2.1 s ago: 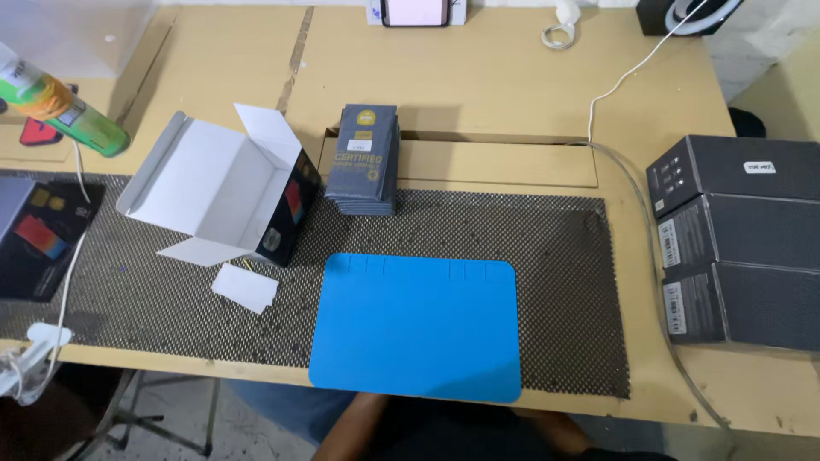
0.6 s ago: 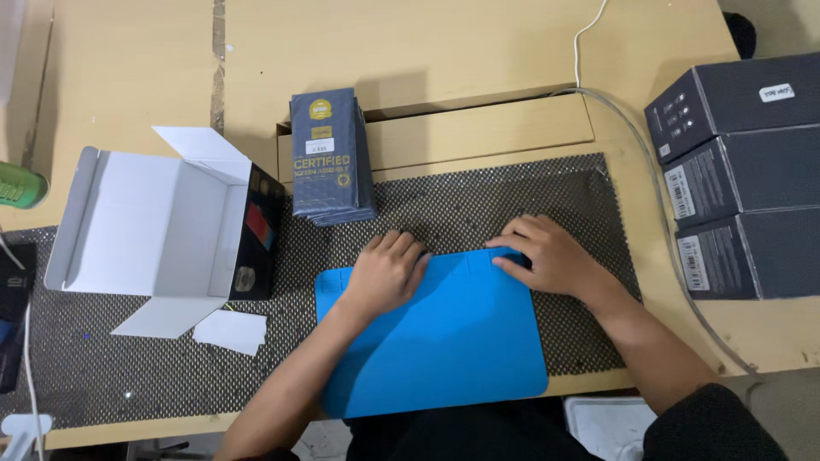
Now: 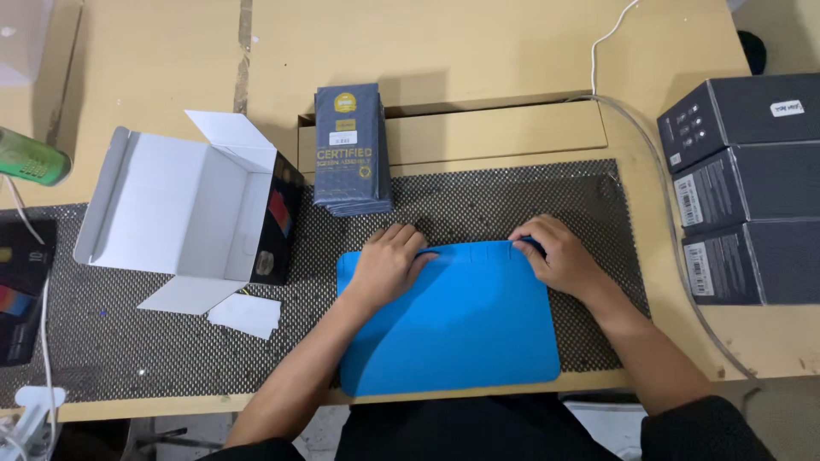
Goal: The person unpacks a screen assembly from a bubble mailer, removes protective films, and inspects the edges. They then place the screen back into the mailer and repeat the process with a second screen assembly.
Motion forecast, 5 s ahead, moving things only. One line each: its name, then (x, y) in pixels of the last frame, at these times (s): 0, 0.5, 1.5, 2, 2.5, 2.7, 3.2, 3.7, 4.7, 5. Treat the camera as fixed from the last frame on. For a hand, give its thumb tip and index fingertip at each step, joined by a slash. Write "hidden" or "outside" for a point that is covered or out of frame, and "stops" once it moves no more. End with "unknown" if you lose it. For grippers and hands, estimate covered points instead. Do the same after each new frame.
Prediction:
dark blue bubble mailer: (347, 143) (347, 143) (347, 143) (366, 135) (443, 273) (436, 277) (442, 296) (436, 279) (445, 277) (443, 268)
left hand: (432, 267)/(420, 260) (421, 264)/(421, 256) (399, 171)/(331, 138) (402, 187)/(357, 144) (457, 325)/(450, 242) (456, 322)/(449, 245) (453, 331)/(470, 267) (442, 312)/(456, 253) (449, 314)/(456, 251) (436, 305)/(442, 242)
right hand: (515, 253)/(514, 253) (516, 245)/(514, 241) (518, 266)/(516, 248) (518, 259)/(516, 229) (502, 245)/(481, 241) (493, 260)/(472, 258) (505, 279)/(485, 286) (520, 270)/(495, 264) (523, 272)/(517, 279) (523, 269)/(513, 275)

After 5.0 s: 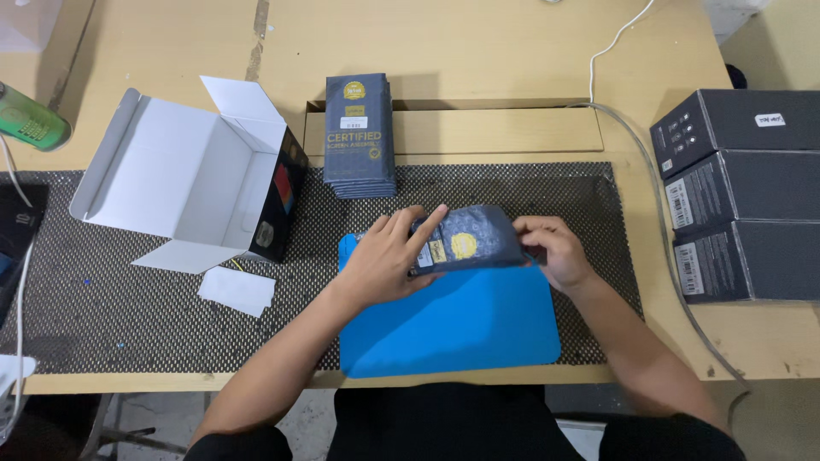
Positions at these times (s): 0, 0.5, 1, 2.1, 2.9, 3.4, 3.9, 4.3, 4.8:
dark blue bubble mailer: (445, 243) (443, 251) (444, 256) (434, 245) (428, 248) stops
phone screen assembly: hidden hidden hidden (549, 206) (471, 220) (472, 230) (462, 226) (433, 209) (441, 215)
small blue tape tab: hidden hidden hidden (555, 226) (484, 232) (461, 251) (437, 271) (394, 244) (394, 246)
left hand: (436, 280)/(446, 213) (438, 288)/(450, 221) (439, 289)/(466, 239) (456, 282)/(463, 224) (461, 254)/(465, 210) (467, 279)/(464, 222) (457, 270)/(453, 226) (417, 239)/(422, 206) (422, 248)/(425, 213)
right hand: (522, 248)/(512, 255) (499, 256)/(495, 256) (484, 272)/(489, 276) (620, 175)/(607, 198) (486, 250)/(486, 231) (485, 255)/(484, 260) (464, 287)/(450, 279) (468, 280)/(452, 267) (475, 270)/(478, 233)

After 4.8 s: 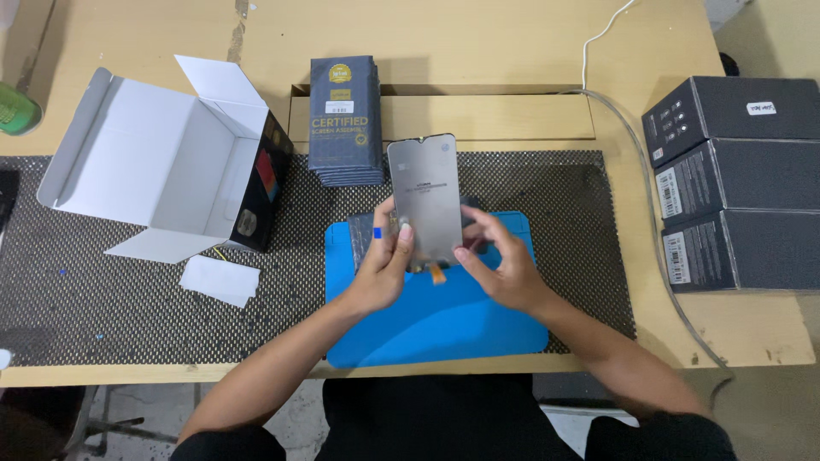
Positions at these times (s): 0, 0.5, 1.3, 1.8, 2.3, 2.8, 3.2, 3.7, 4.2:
phone screen assembly: (427, 201) (436, 199) (459, 183) (455, 191) (449, 195) (476, 169) (501, 143) (462, 168) (443, 190)
left hand: (406, 235)/(410, 199) (448, 268)/(431, 206) (453, 257)/(462, 285) (459, 265)/(454, 295) (461, 268)/(461, 260) (460, 262)/(472, 261) (467, 282)/(464, 249) (460, 295)/(472, 284) (449, 275)/(460, 271)
right hand: (462, 258)/(464, 220) (472, 254)/(467, 229) (484, 238)/(474, 216) (478, 242)/(471, 220) (470, 249)/(464, 224) (493, 225)/(490, 201) (516, 196)/(512, 176) (484, 217)/(480, 195) (470, 240)/(463, 215)

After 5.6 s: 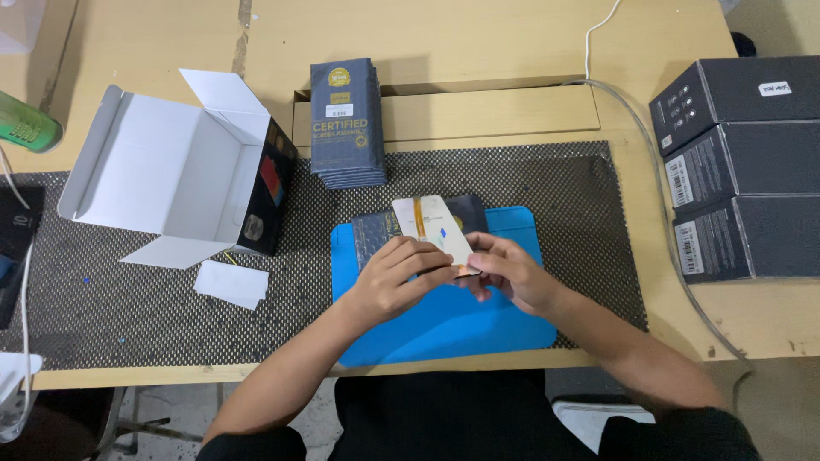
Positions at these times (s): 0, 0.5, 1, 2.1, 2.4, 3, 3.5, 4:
phone screen assembly: (436, 234) (436, 238) (444, 217) (460, 228) (458, 228) (447, 234) (419, 213) (447, 221)
small blue tape tab: hidden hidden hidden hidden hidden hidden (378, 247) (407, 261)
left hand: (453, 276)/(461, 279) (448, 274)/(448, 274) (454, 270)/(453, 265) (462, 280)/(458, 230) (462, 282)/(457, 228) (445, 264)/(446, 242) (405, 237)/(419, 215) (431, 252)/(449, 224)
right hand: (470, 265)/(451, 255) (472, 271)/(455, 265) (472, 264)/(458, 247) (464, 255)/(468, 243) (466, 251)/(465, 236) (454, 282)/(449, 270) (461, 287)/(466, 211) (454, 284)/(459, 222)

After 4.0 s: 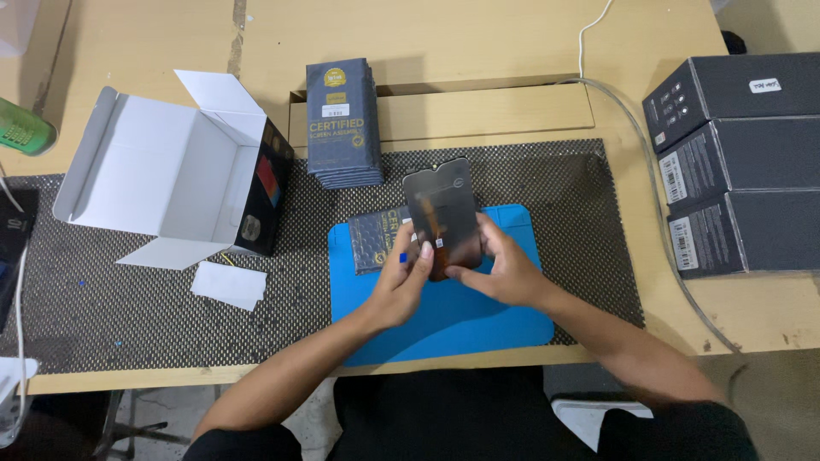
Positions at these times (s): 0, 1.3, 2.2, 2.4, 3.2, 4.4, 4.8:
phone screen assembly: (443, 218) (438, 233) (464, 261) (450, 247) (430, 230) (439, 227) (421, 247)
small blue tape tab: (404, 257) (450, 252) (453, 271) (443, 257) (426, 240) hidden hidden
left hand: (427, 248)/(445, 220) (443, 250)/(434, 242) (454, 280)/(467, 270) (447, 264)/(459, 262) (431, 248)/(439, 253) (447, 275)/(436, 261) (423, 271)/(417, 264)
right hand: (450, 280)/(455, 219) (436, 290)/(434, 244) (478, 254)/(469, 206) (459, 283)/(444, 236) (447, 313)/(431, 302) (432, 309)/(446, 239) (429, 317)/(433, 242)

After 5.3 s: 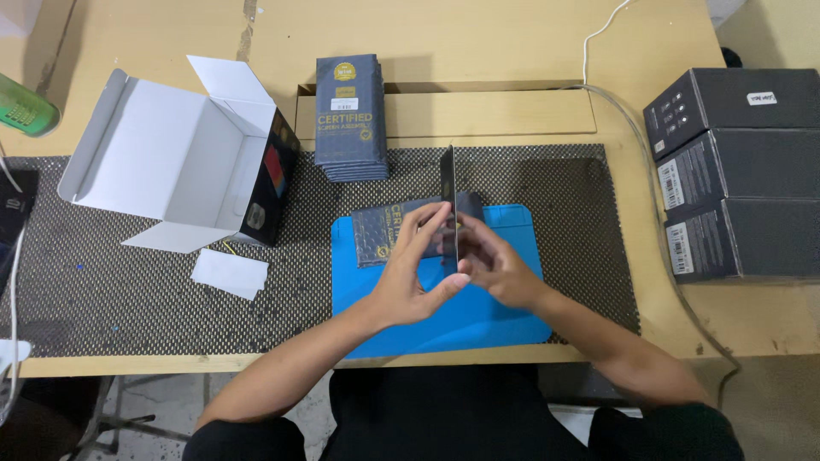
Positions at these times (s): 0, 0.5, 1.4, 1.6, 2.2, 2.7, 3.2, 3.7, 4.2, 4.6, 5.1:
phone screen assembly: (450, 210) (459, 219) (474, 202) (451, 190) (450, 180) (453, 196) (442, 175) (437, 175) (436, 193) (432, 194) (446, 228)
left hand: (469, 282)/(451, 208) (472, 290)/(466, 219) (425, 220)/(435, 209) (396, 206)/(411, 201) (407, 207)/(415, 190) (434, 247)/(436, 226) (422, 227)/(414, 199) (409, 228)/(396, 172) (398, 244)/(394, 181) (406, 249)/(407, 178) (420, 243)/(436, 217)
right hand: (461, 273)/(454, 219) (463, 267)/(452, 213) (501, 220)/(465, 206) (511, 211)/(490, 208) (514, 202)/(514, 193) (512, 195)/(518, 197) (477, 249)/(480, 251) (519, 236)/(521, 227) (510, 250)/(514, 241) (506, 231)/(515, 229) (514, 204)/(515, 220)

